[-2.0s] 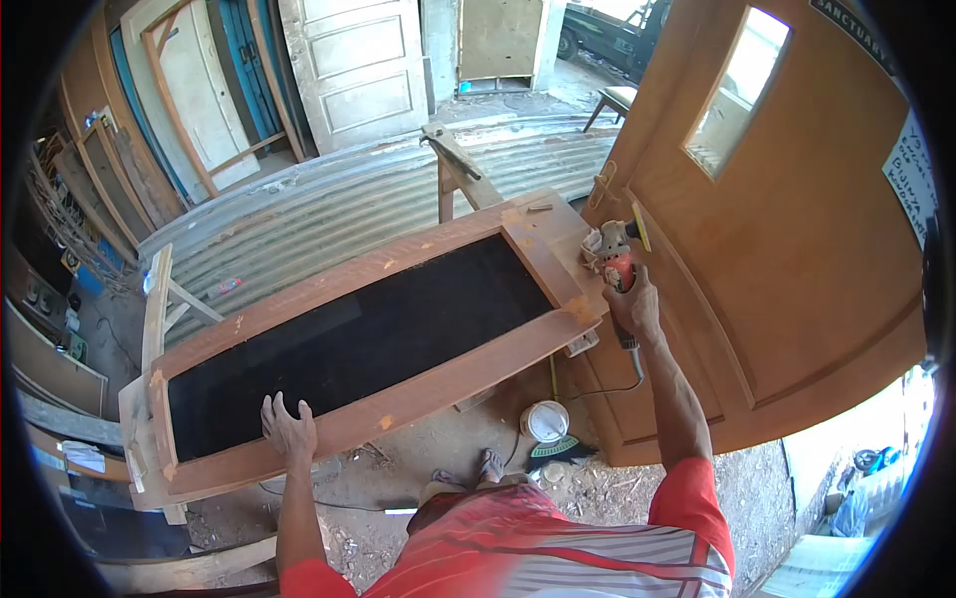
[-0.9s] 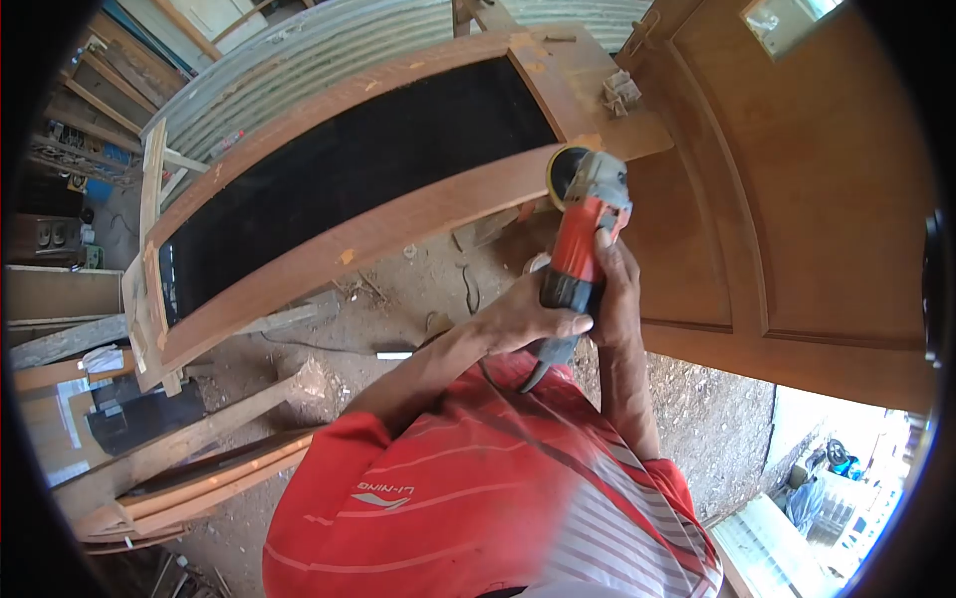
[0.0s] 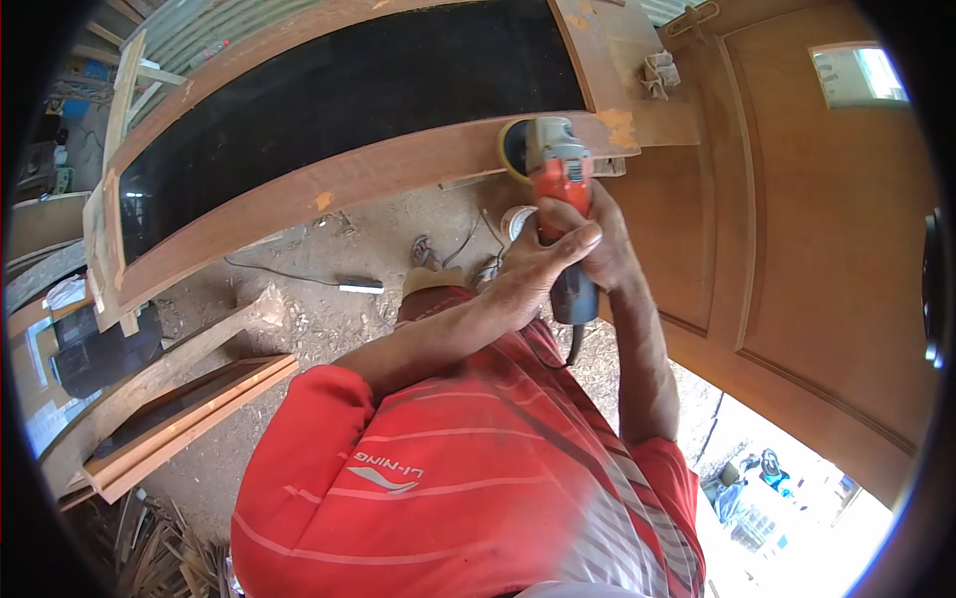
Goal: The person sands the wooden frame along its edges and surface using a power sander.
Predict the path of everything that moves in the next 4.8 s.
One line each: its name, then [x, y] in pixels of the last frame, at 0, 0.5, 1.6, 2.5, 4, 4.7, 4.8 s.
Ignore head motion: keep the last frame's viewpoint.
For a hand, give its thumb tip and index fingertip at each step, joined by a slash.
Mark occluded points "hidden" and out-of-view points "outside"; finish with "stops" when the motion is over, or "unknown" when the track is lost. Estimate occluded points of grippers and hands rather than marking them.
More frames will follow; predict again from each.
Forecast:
orange and grey power sander: [563, 194] [589, 165] [653, 153] [642, 186] [671, 162] [477, 215] [407, 222]
left hand: [590, 230]/[578, 209] [604, 191]/[606, 189] [671, 167]/[670, 165] [657, 213]/[660, 205] [693, 177]/[685, 165] [485, 242]/[504, 236] [411, 245]/[436, 241]
right hand: [545, 204]/[556, 198] [566, 171]/[577, 162] [640, 154]/[643, 149] [635, 197]/[640, 180] [658, 168]/[659, 158] [449, 236]/[485, 214] [382, 249]/[429, 219]

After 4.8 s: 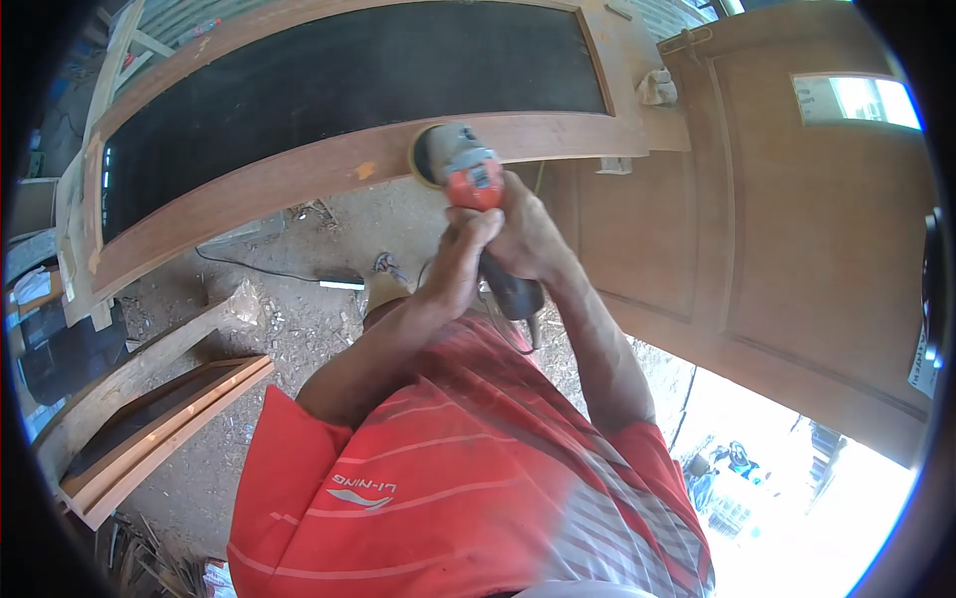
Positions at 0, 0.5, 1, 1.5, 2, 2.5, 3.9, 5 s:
orange and grey power sander: [476, 191] [540, 151] [595, 146] [317, 193] [532, 155] [649, 155] [647, 191] [577, 165]
left hand: [486, 212]/[501, 212] [556, 171]/[560, 161] [620, 158]/[612, 162] [312, 212]/[344, 197] [537, 169]/[550, 161] [675, 164]/[652, 164] [652, 205]/[649, 199] [592, 182]/[594, 172]
right hand: [455, 215]/[489, 193] [533, 170]/[538, 144] [591, 141]/[590, 137] [307, 217]/[353, 198] [521, 169]/[528, 158] [641, 153]/[636, 155] [636, 196]/[635, 191] [568, 179]/[571, 160]

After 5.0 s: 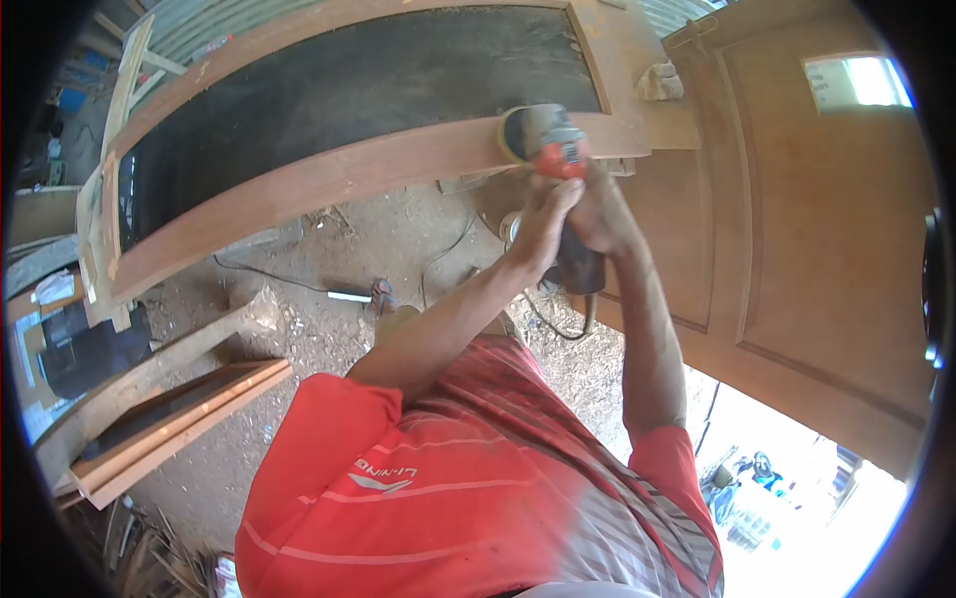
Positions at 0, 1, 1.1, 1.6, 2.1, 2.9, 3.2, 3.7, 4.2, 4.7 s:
orange and grey power sander: [559, 169] [365, 190] [303, 208] [305, 208] [383, 191] [149, 272] [213, 247] [205, 268] [147, 302] [308, 247]
left hand: [572, 187]/[579, 175] [372, 212]/[398, 193] [306, 225]/[338, 205] [300, 230]/[335, 213] [380, 207]/[414, 184] [144, 289]/[165, 272] [206, 264]/[241, 251] [197, 288]/[233, 276] [143, 317]/[163, 297] [291, 269]/[342, 254]
right hand: [549, 185]/[556, 164] [340, 215]/[372, 194] [274, 240]/[311, 215] [284, 233]/[328, 208] [366, 203]/[385, 191] [144, 296]/[170, 272] [194, 266]/[228, 247] [188, 287]/[211, 266] [145, 321]/[168, 300] [291, 255]/[315, 254]

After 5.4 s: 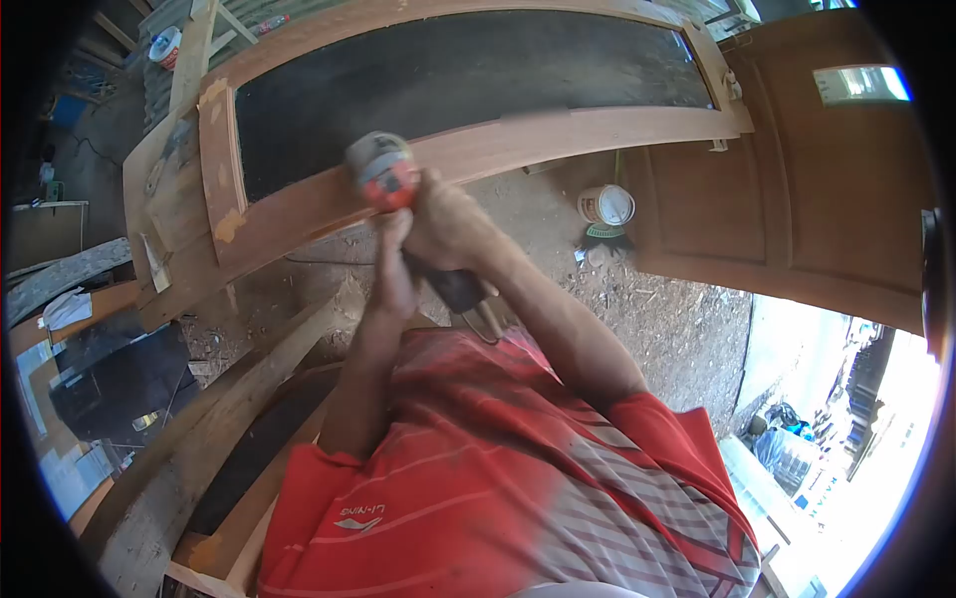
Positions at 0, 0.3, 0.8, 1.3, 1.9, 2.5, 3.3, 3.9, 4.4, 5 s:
orange and grey power sander: [394, 194] [599, 140] [674, 146] [383, 187] [426, 197] [582, 182] [217, 232] [224, 246] [226, 244] [252, 226]
left hand: [391, 213]/[421, 192] [609, 151]/[616, 149] [691, 156]/[677, 159] [378, 203]/[404, 185] [429, 217]/[451, 205] [597, 195]/[606, 190] [213, 238]/[236, 206] [215, 245]/[232, 212] [223, 239]/[243, 211] [251, 218]/[276, 196]
right hand: [396, 222]/[429, 199] [591, 148]/[592, 146] [670, 144]/[663, 153] [367, 214]/[408, 190] [392, 228]/[433, 204] [566, 190]/[570, 193] [225, 256]/[229, 233] [223, 255]/[228, 231] [233, 267]/[230, 246] [265, 246]/[254, 227]

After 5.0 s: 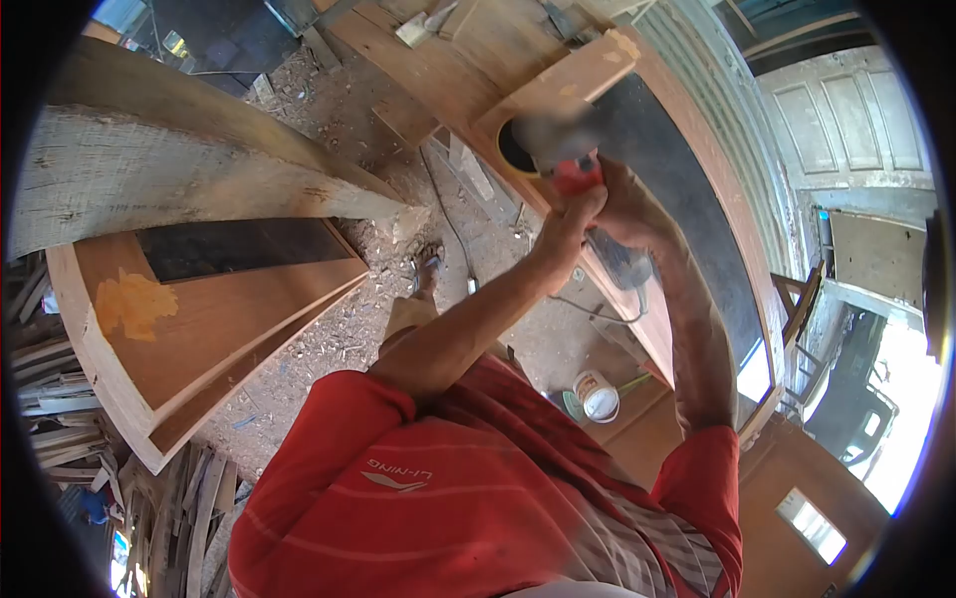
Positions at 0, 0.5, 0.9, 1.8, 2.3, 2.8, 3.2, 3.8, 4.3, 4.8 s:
orange and grey power sander: [577, 176] [602, 216] [593, 183] [589, 178] [627, 242] [625, 287] [574, 203] [656, 331] [582, 214] [687, 429]
left hand: [597, 183]/[611, 196] [626, 225]/[633, 234] [607, 206]/[617, 217] [606, 189]/[619, 195] [641, 263]/[645, 265] [636, 311]/[640, 313] [573, 202]/[594, 211] [661, 349]/[653, 352] [577, 220]/[593, 229] [688, 448]/[672, 439]
right hand: [567, 201]/[569, 174] [592, 235]/[598, 199] [578, 214]/[583, 187] [574, 202]/[580, 175] [613, 264]/[623, 233] [609, 307]/[619, 275] [562, 218]/[572, 230] [640, 331]/[646, 324] [573, 237]/[594, 242] [688, 430]/[679, 426]

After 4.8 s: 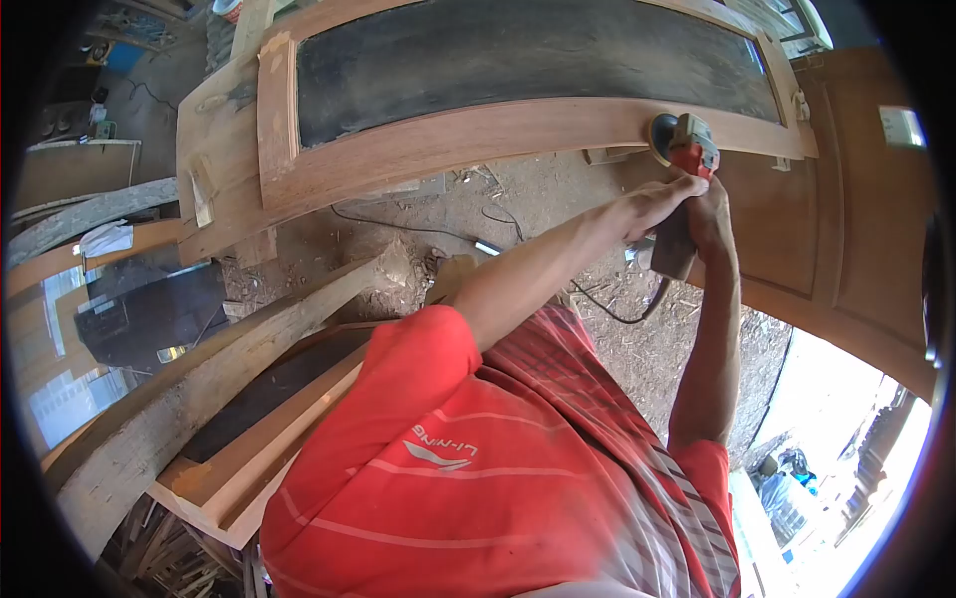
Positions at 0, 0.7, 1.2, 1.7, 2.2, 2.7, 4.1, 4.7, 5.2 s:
orange and grey power sander: [687, 167] [367, 183] [708, 173] [443, 155] [271, 183] [264, 92] [267, 29] [285, 33] [262, 41]
left hand: [704, 185]/[697, 190] [375, 201]/[408, 180] [728, 191]/[717, 194] [463, 163]/[487, 155] [276, 179]/[294, 155] [259, 87]/[284, 69] [262, 25]/[293, 15] [277, 26]/[301, 15] [267, 36]/[292, 26]
right hand: [681, 170]/[677, 174] [375, 214]/[410, 185] [708, 176]/[701, 169] [445, 184]/[464, 152] [272, 207]/[287, 164] [272, 101]/[284, 74] [263, 45]/[275, 31] [279, 39]/[287, 24] [261, 58]/[269, 49]

